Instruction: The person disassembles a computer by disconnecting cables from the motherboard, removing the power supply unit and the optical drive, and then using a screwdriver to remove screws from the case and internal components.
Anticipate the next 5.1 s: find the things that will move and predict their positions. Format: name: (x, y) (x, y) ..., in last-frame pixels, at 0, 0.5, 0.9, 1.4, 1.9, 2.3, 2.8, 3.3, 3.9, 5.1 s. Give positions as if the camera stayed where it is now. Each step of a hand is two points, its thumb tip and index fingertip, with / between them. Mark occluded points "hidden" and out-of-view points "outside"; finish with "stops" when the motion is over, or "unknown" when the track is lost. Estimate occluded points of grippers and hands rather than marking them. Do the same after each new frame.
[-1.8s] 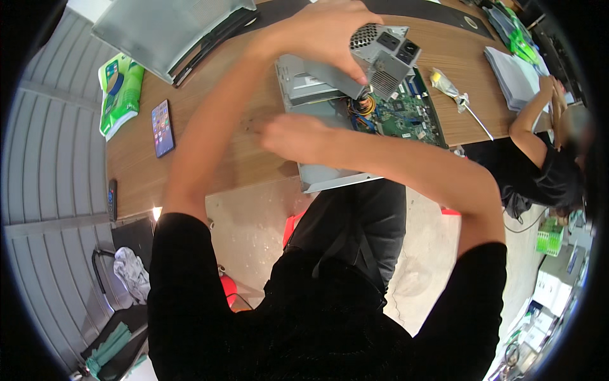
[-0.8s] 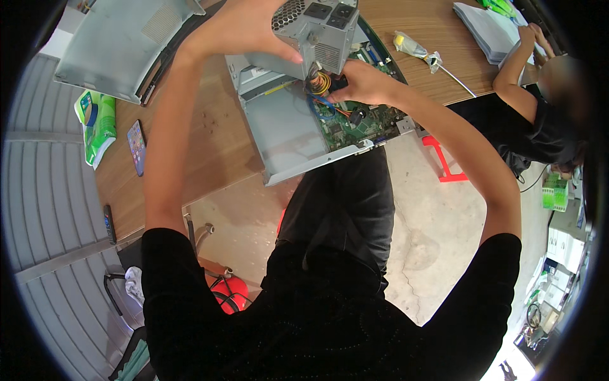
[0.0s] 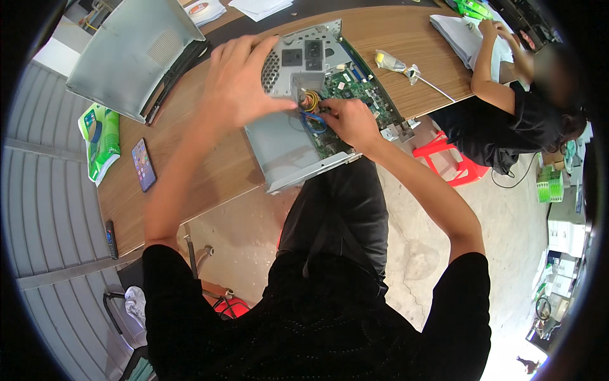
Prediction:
left hand: (285, 102)/(273, 39) (289, 119)/(270, 59) (289, 116)/(270, 57) (287, 111)/(268, 53) (286, 110)/(268, 52) unknown
right hand: (322, 117)/(324, 108) (317, 120)/(329, 114) (314, 114)/(324, 109) (308, 115)/(321, 111) (309, 114)/(318, 108) (312, 112)/(319, 109) (309, 113)/(320, 112) stops

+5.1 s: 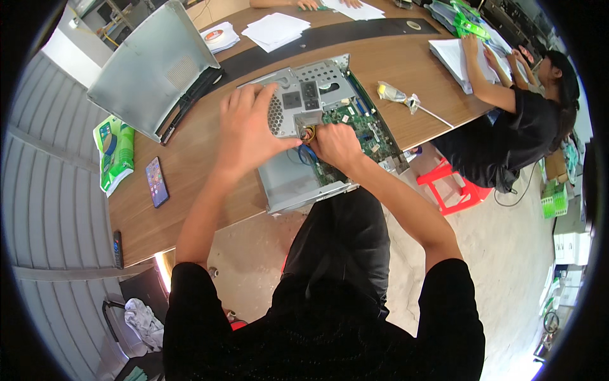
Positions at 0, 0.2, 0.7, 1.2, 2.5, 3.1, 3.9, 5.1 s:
grey power supply unit with yellow label: (295, 109) (293, 112) (292, 109) (294, 116) (286, 157) (286, 162) (278, 166) (276, 166)
left hand: (292, 142)/(276, 88) (289, 143)/(275, 89) (289, 143)/(271, 85) (290, 151)/(277, 89) (295, 197)/(276, 146) (311, 191)/(281, 157) (259, 193)/(220, 158) (192, 168)/(180, 161)
right hand: (312, 139)/(324, 139) (308, 137)/(323, 139) (311, 140)/(320, 140) (313, 144)/(325, 143) (330, 110)/(332, 110) (230, 146)/(226, 142) (292, 189)/(313, 139) (286, 185)/(309, 139)

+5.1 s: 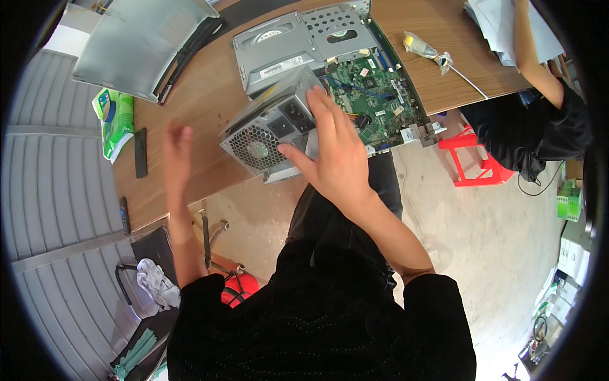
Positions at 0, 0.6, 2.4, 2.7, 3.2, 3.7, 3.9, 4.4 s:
grey power supply unit with yellow label: (273, 126) (277, 124) (381, 137) (364, 127) (363, 130) (364, 126) (360, 130) (357, 122)
left hand: (187, 128)/(176, 120) (222, 118)/(257, 125) (305, 110)/(306, 99) (295, 103)/(305, 79) (272, 107)/(278, 61) (273, 111)/(280, 63) (271, 104)/(279, 62) (274, 95)/(289, 58)
right hand: (286, 148)/(314, 94) (293, 143)/(321, 95) (425, 111)/(415, 97) (410, 104)/(415, 99) (416, 116)/(418, 121) (423, 127)/(410, 114) (408, 119)/(410, 108) (398, 118)/(406, 84)

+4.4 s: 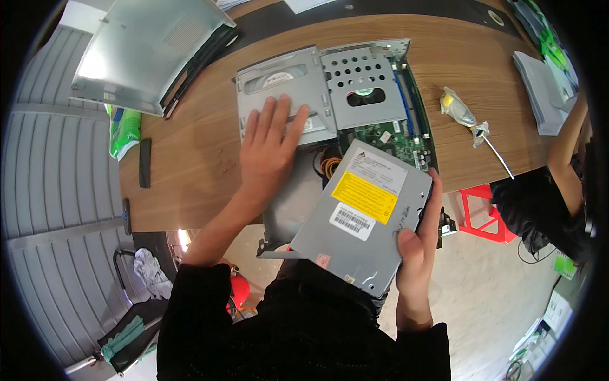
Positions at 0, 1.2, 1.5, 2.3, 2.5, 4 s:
grey power supply unit with yellow label: (362, 214) (394, 193) (397, 192) (316, 207) (290, 208) (294, 206)
perforated metal drive bracket: (362, 86) (362, 86) (362, 86) (362, 86) (362, 86) (348, 87)
left hand: (283, 142)/(304, 107) (317, 247)/(317, 234) (317, 245)/(318, 231) (315, 269)/(260, 193) (269, 226)/(238, 159) (246, 243)/(233, 177)
right hand: (404, 230)/(430, 171) (439, 190)/(435, 159) (440, 187)/(433, 157) (338, 190)/(400, 155) (304, 215)/(363, 177) (388, 83)/(368, 58)

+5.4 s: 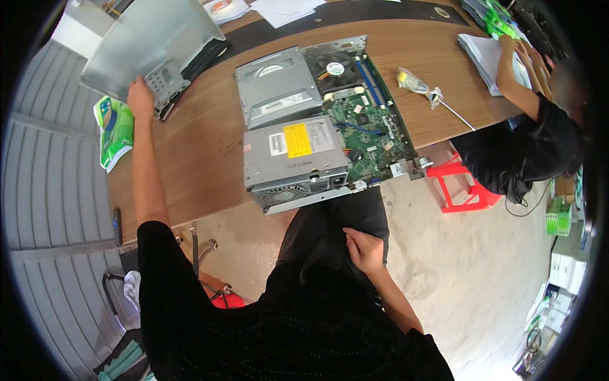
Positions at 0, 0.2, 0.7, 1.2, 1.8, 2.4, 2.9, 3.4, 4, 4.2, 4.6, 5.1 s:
open computer case with motherboard: (324, 122) (324, 122) (324, 122) (330, 122) (331, 109) (355, 103) (353, 107) (351, 111) (372, 78) (377, 78) stops
plastic-wrapped yellow screwdriver: (429, 93) (429, 93) (429, 93) (429, 93) (429, 93) (429, 93) (435, 134) (437, 182) (455, 166) (431, 189) (413, 191) (410, 198)
left hand: (143, 84)/(141, 79) (139, 86)/(137, 82) (171, 79)/(162, 68) (252, 60)/(252, 61) (238, 82)/(237, 85) (307, 176)/(290, 155) (301, 192)/(296, 173) (309, 199)/(293, 175) (355, 147)/(359, 125) (307, 84)/(306, 68) (308, 81)/(301, 73) (310, 85)/(300, 79)
right hand: (350, 235)/(347, 228) (347, 229)/(346, 222) (347, 228)/(345, 223) (328, 225)/(350, 195) (359, 164)/(394, 150) (433, 100)/(435, 82) (453, 120)/(453, 105) (427, 172)/(436, 160) (443, 150)/(447, 148) (418, 178)/(426, 178) (397, 188)/(409, 180) (394, 196)/(406, 188)

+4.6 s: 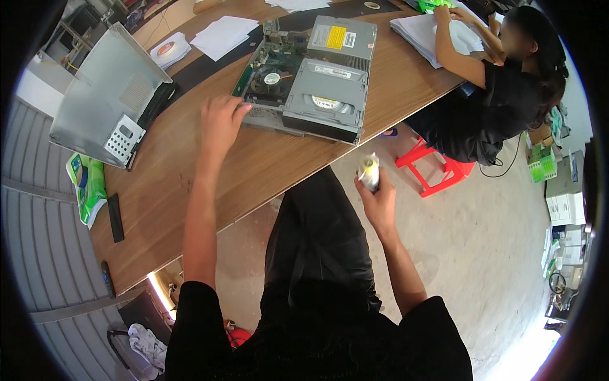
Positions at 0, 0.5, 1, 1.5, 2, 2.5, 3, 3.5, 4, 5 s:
open computer case with motherboard: (306, 81) (305, 80) (308, 94) (308, 96) (309, 96) (303, 99) (296, 109) (298, 112) (304, 109) (287, 106)
plastic-wrapped yellow screwdriver: (369, 179) (371, 186) (394, 165) (383, 159) (392, 158) (393, 161) (374, 177) (391, 177) (367, 173) (352, 152)
left hand: (246, 105)/(239, 99) (249, 109)/(239, 105) (274, 145)/(258, 146) (258, 154)/(252, 143) (244, 140)/(237, 137) (229, 119)/(221, 111) (228, 149)/(223, 140) (297, 136)/(295, 109) (315, 79)/(297, 82) (227, 146)/(224, 149)
right hand: (357, 182)/(367, 172) (358, 192)/(369, 180) (379, 164)/(389, 148) (370, 157)/(374, 145) (376, 152)/(379, 140) (381, 148)/(381, 136) (361, 180)/(366, 153) (363, 173)/(372, 163) (329, 185)/(356, 157) (351, 168)/(369, 156)

